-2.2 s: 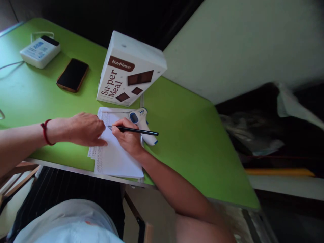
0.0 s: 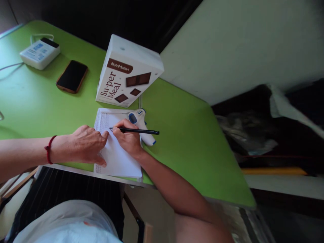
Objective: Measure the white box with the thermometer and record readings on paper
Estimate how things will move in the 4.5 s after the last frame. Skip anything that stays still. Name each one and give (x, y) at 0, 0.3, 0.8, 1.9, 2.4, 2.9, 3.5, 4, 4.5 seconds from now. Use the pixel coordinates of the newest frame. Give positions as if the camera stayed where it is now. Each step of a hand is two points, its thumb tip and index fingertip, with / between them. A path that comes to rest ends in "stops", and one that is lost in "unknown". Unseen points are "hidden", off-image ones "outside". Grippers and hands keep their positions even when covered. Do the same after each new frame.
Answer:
white Super Meal box: (126, 74) (126, 74) (126, 74) (126, 74) (126, 74) (121, 74) (121, 67) (127, 76) (127, 74)
black pen: (135, 131) (134, 130) (134, 130) (114, 148) stops
white and blue infrared thermometer: (141, 124) (141, 124) (141, 124) (137, 121) (145, 111) (136, 105) (128, 111) (122, 117) (124, 118)
left hand: (102, 161)/(101, 139) (102, 161)/(100, 139) (102, 162)/(101, 140) (99, 148)/(102, 129) (105, 135)/(104, 130) (103, 99)/(95, 73) (108, 79)/(102, 84) (112, 97)/(109, 91) (112, 96)/(110, 90)
right hand: (112, 127)/(115, 132) (112, 127)/(114, 131) (113, 126)/(114, 131) (133, 120)/(140, 110) (141, 109)/(142, 116) (127, 107)/(127, 110) (121, 111)/(119, 107) (111, 115)/(114, 114) (115, 115)/(115, 118)

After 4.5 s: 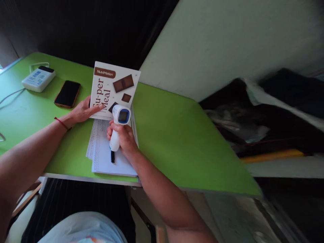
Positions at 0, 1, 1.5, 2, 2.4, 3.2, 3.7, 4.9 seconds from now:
black pen: (112, 154) (112, 154) (112, 154) (112, 154) (112, 154) (112, 154) (112, 154) (143, 130)
white and blue infrared thermometer: (118, 126) (118, 125) (119, 124) (119, 122) (120, 122) (131, 127) (130, 130) hidden
left hand: (106, 108)/(104, 103) (105, 108)/(103, 102) (104, 107)/(102, 102) (105, 106)/(102, 101) (104, 102)/(101, 102) (100, 101)/(96, 93) (101, 103)/(100, 95) (132, 188)/(121, 180)
right hand: (110, 123)/(111, 126) (110, 123)/(112, 125) (110, 122)/(112, 125) (111, 121)/(112, 123) (113, 120)/(114, 122) (125, 129)/(129, 129) (123, 124)/(129, 126) (122, 121)/(119, 122)

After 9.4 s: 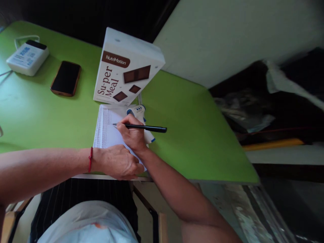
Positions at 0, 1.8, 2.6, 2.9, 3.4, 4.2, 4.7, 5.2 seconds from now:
white Super Meal box: (126, 70) (116, 70) (122, 73) (123, 72) (122, 74) (121, 72) (122, 73) (125, 73)
black pen: (140, 127) (127, 146) stops
white and blue infrared thermometer: (140, 119) (132, 116) (131, 113) (128, 114) (128, 115) stops
left hand: (135, 176)/(128, 173) (107, 91)/(94, 70) (111, 87)/(108, 86) (113, 87)/(107, 86) (109, 87)/(102, 84) stops
right hand: (117, 122)/(121, 128) (125, 121)/(133, 112) (124, 115)/(123, 116) (121, 115)/(119, 118) stops

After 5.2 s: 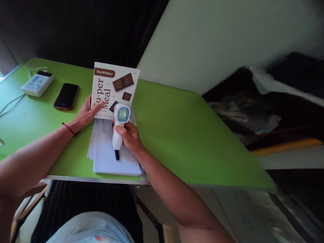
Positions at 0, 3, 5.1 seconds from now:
black pen: (116, 151) (131, 135) (125, 132)
white and blue infrared thermometer: (120, 124) (138, 138) (138, 138)
left hand: (102, 102)/(99, 98) (97, 135)/(96, 134) (118, 160)/(114, 151)
right hand: (112, 125)/(114, 128) (122, 126)/(113, 125) (110, 132)/(113, 137)

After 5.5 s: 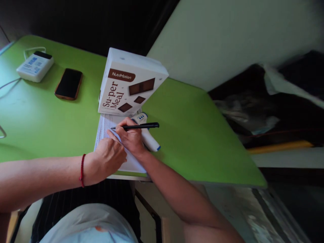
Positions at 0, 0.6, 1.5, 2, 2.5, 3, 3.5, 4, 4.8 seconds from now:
black pen: (135, 126) (137, 126) (138, 126) (137, 126) (137, 126) (138, 125) (137, 125) (143, 126) (118, 141)
white and blue infrared thermometer: (146, 134) (146, 134) (146, 134) (146, 134) (146, 134) (146, 134) (146, 134) (146, 134) (138, 127)
right hand: (115, 125)/(119, 131) (118, 124)/(121, 131) (120, 125)/(121, 131) (120, 125)/(121, 131) (120, 125)/(122, 130) (120, 125)/(122, 130) (119, 125)/(121, 130) (122, 122)/(124, 127) (129, 128)/(131, 121)

